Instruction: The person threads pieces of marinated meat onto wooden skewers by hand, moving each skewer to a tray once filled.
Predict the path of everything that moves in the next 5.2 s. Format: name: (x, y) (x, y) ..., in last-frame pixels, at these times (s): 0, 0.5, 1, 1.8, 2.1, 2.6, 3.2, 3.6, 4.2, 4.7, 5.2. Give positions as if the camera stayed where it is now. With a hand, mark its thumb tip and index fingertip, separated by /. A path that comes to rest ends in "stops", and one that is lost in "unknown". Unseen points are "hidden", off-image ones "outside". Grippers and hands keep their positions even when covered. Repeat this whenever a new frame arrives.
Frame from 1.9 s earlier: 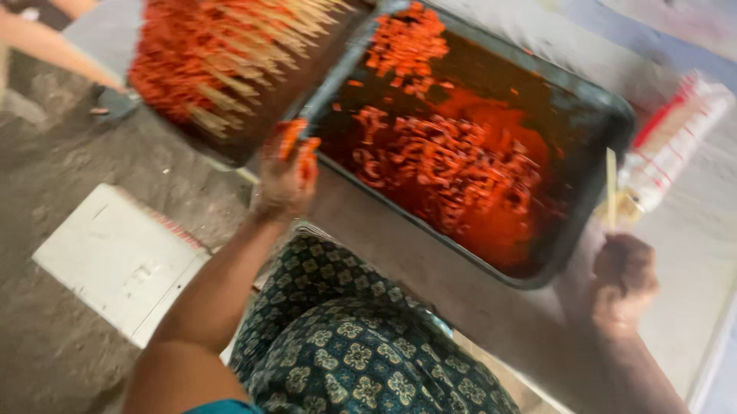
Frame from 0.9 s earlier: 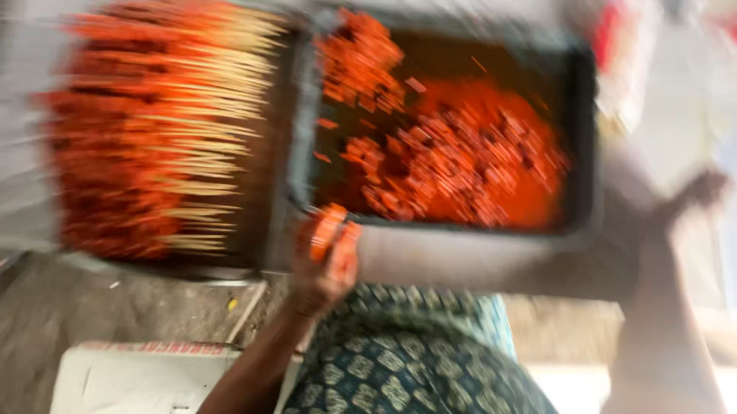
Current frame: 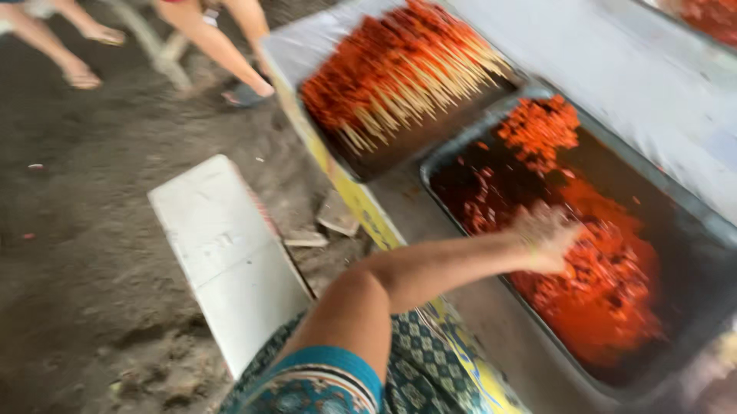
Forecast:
wooden skewer: hidden hidden hidden outside outside outside (734, 285) (668, 264) (653, 267) (641, 267) (638, 265)
red marinated meat strip: hidden hidden hidden hidden hidden hidden (593, 208) (609, 212) (615, 227) (627, 230) (625, 229)
left hand: (571, 269)/(575, 223) (561, 254)/(574, 234) (567, 249)/(583, 237) (530, 251)/(554, 247) (525, 229)/(550, 221) (536, 250)/(534, 246) (607, 194)/(615, 190) (617, 202)/(621, 194) (620, 211)/(625, 206) (628, 211)/(634, 208) (627, 214)/(635, 210)

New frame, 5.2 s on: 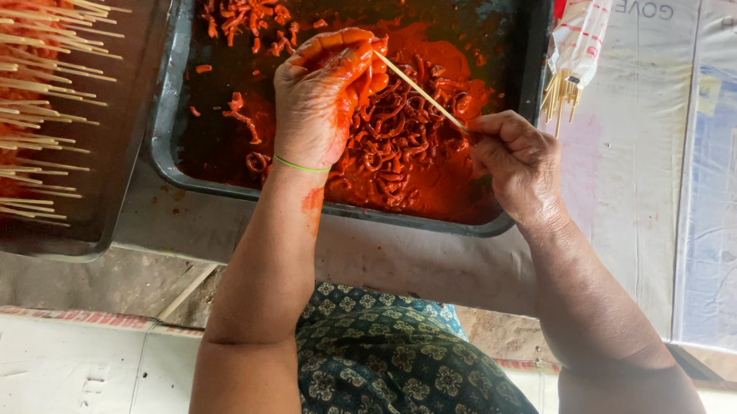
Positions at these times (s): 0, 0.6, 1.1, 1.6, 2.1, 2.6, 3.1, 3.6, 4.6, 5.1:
wooden skewer: (419, 90) (440, 64) (433, 95) (433, 93) (432, 80) (435, 91) (434, 94) stops
red marinated meat strip: (371, 69) (414, 60) (395, 65) (396, 59) (413, 54) (398, 66) (402, 71) (401, 71) (399, 73) (395, 75)
left hand: (358, 51)/(364, 38) (388, 78)/(398, 66) (357, 52)/(364, 43) (357, 58)/(364, 46) (388, 76)/(394, 65) (375, 66)/(370, 46) (357, 55)/(360, 44) (367, 60)/(374, 51) (367, 59)/(373, 54) (367, 62)/(373, 59)
right hand: (480, 141)/(473, 131) (487, 130)/(486, 121) (488, 130)/(487, 125) (485, 133)/(483, 125) (484, 132)/(483, 120) (497, 128)/(491, 120) (497, 131)/(488, 123) (493, 132)/(485, 127) stops

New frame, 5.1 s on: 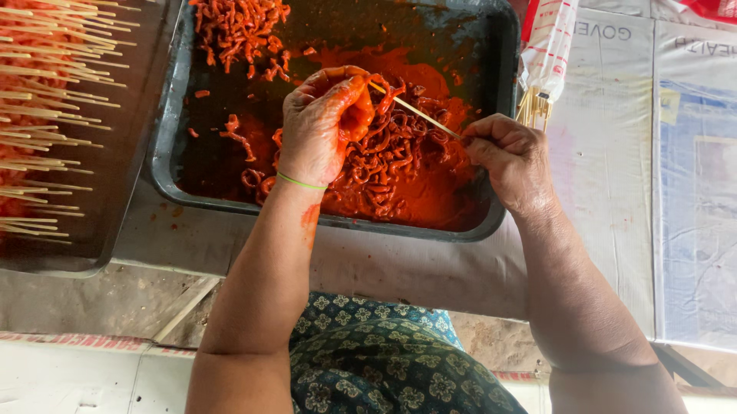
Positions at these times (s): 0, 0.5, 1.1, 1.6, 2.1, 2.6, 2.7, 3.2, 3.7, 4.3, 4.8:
wooden skewer: (416, 110) (410, 109) (426, 97) (417, 112) (412, 111) (407, 110) (407, 111) (412, 102) (410, 107) (417, 101) (421, 95)
red marinated meat strip: (380, 91) (379, 89) (395, 81) (385, 94) (380, 91) (383, 85) (384, 87) (381, 77) (379, 82) (392, 81) (390, 79)
left hand: (353, 79)/(359, 76) (370, 85)/(377, 76) (360, 84)/(366, 79) (348, 80)/(346, 70) (354, 80)/(361, 72) (368, 83)/(378, 73) (364, 80)/(376, 71) (358, 82)/(367, 66) (363, 94)/(367, 71) (363, 93)/(367, 75) (347, 80)/(354, 75)
right hand: (473, 142)/(465, 138) (465, 145)/(458, 140) (475, 138)/(476, 127) (470, 143)/(470, 136) (464, 143)/(463, 135) (452, 146)/(457, 139) (452, 146)/(458, 139) (457, 142)/(462, 135) (455, 143)/(459, 140) (467, 136)/(466, 130) (472, 136)/(472, 127)

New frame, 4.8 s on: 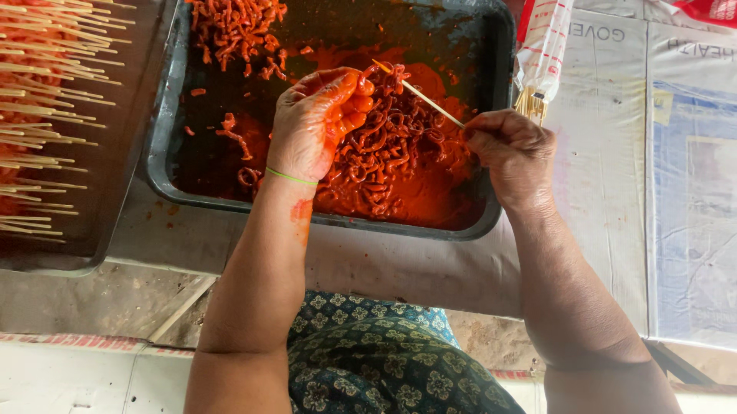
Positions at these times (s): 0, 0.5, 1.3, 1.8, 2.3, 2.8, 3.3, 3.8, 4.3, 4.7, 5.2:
wooden skewer: (420, 95) (417, 105) (414, 104) (415, 105) (416, 107) (416, 105) (412, 106) (400, 99) (383, 96) (433, 72) (513, 86)
red marinated meat strip: (389, 79) (385, 88) (383, 87) (382, 85) (382, 86) (383, 84) (377, 84) (371, 74) (430, 132) (463, 105) (507, 86)
left hand: (346, 80)/(353, 75) (337, 78)/(342, 69) (347, 80)/(345, 70) (355, 87)/(349, 73) (352, 85)/(347, 71) (363, 93)/(358, 77) (358, 84)/(364, 71) (366, 81)/(371, 72) (423, 134)/(427, 123) (384, 111)/(385, 94) (324, 119)/(318, 115)
right hand: (471, 136)/(471, 127) (467, 138)/(470, 131) (468, 138)/(468, 133) (468, 140)/(468, 134) (469, 140)/(469, 135) (467, 140)/(469, 138) (461, 137)/(463, 136) (460, 143)/(455, 136) (451, 147)/(448, 142) (480, 128)/(479, 126) (520, 105)/(524, 116)

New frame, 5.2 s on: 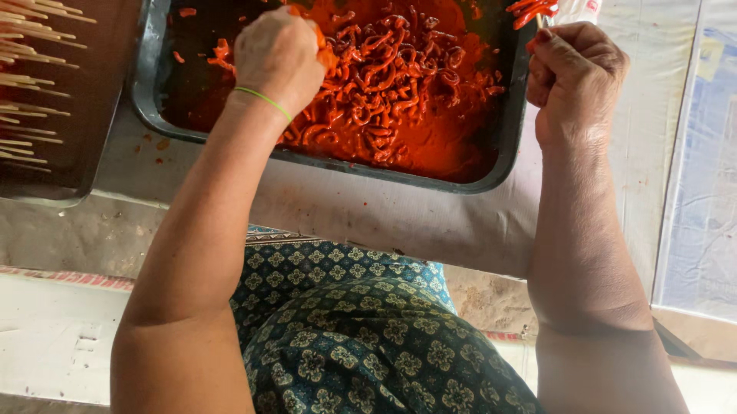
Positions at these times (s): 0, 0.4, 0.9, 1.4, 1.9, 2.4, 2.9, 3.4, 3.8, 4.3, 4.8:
wooden skewer: (538, 12) outside outside outside (410, 14) (407, 29) (407, 25) (406, 28) (422, 14) (430, 18) (426, 32)
red marinated meat strip: (531, 10) (530, 11) (499, 21) (467, 41) (455, 54) (450, 64) (452, 61) (448, 64) (459, 53) (472, 49) (467, 54)
red marinated meat strip: (325, 53) (334, 8) outside outside outside outside outside outside outside outside outside
left hand: (320, 49)/(313, 44) outside outside outside outside outside outside outside outside outside outside
right hand: (544, 36)/(547, 49) (540, 45)/(542, 51) (516, 52)/(515, 54) (485, 62)/(486, 66) (478, 71)/(477, 77) (473, 77)/(474, 84) (475, 75)/(475, 83) (471, 77)/(469, 86) (481, 70)/(475, 73) (496, 63)/(495, 64) (493, 69)/(492, 65)

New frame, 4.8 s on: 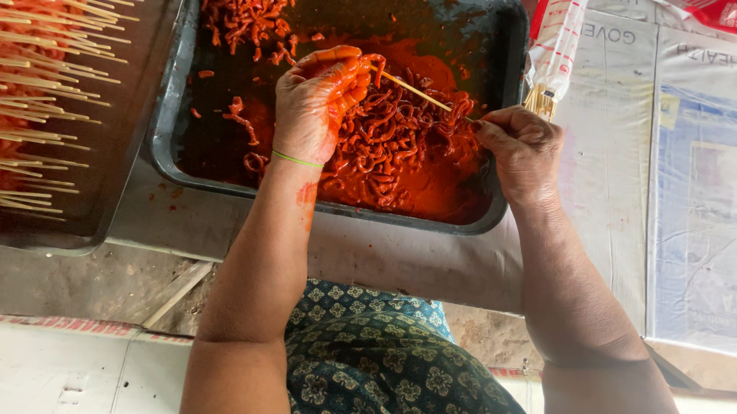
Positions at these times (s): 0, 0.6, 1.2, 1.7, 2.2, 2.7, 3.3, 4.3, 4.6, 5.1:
wooden skewer: (421, 94) (414, 92) (421, 91) (418, 95) (412, 93) (398, 86) (381, 91) (514, 77) (509, 77) (450, 58)
red marinated meat strip: (458, 113) (451, 115) (459, 112) (455, 113) (446, 116) (439, 116) (437, 122) (498, 75) (496, 75) (476, 89)
red marinated meat strip: (377, 67) (377, 64) (379, 70) (372, 72) (376, 68) (393, 79) (426, 112) hidden hidden (467, 79)
red marinated meat strip: hidden hidden hidden hidden hidden hidden hidden hidden (364, 80) (340, 61)
left hand: (346, 63)/(350, 53) (362, 68)/(369, 59) (353, 65)/(357, 59) (345, 62)/(347, 52) (359, 66)/(362, 56) (381, 80)/(385, 71) (429, 121)/(430, 102) (362, 86)/(363, 76) (359, 75)/(366, 67) (353, 54)/(345, 40)
right hand: (482, 125)/(482, 123) (469, 127)/(473, 127) (477, 126)/(484, 120) (474, 127)/(481, 122) (467, 129)/(472, 124) (462, 132)/(462, 126) (456, 132)/(457, 129) (523, 88)/(526, 103) (517, 91)/(518, 107) (492, 107)/(491, 115)

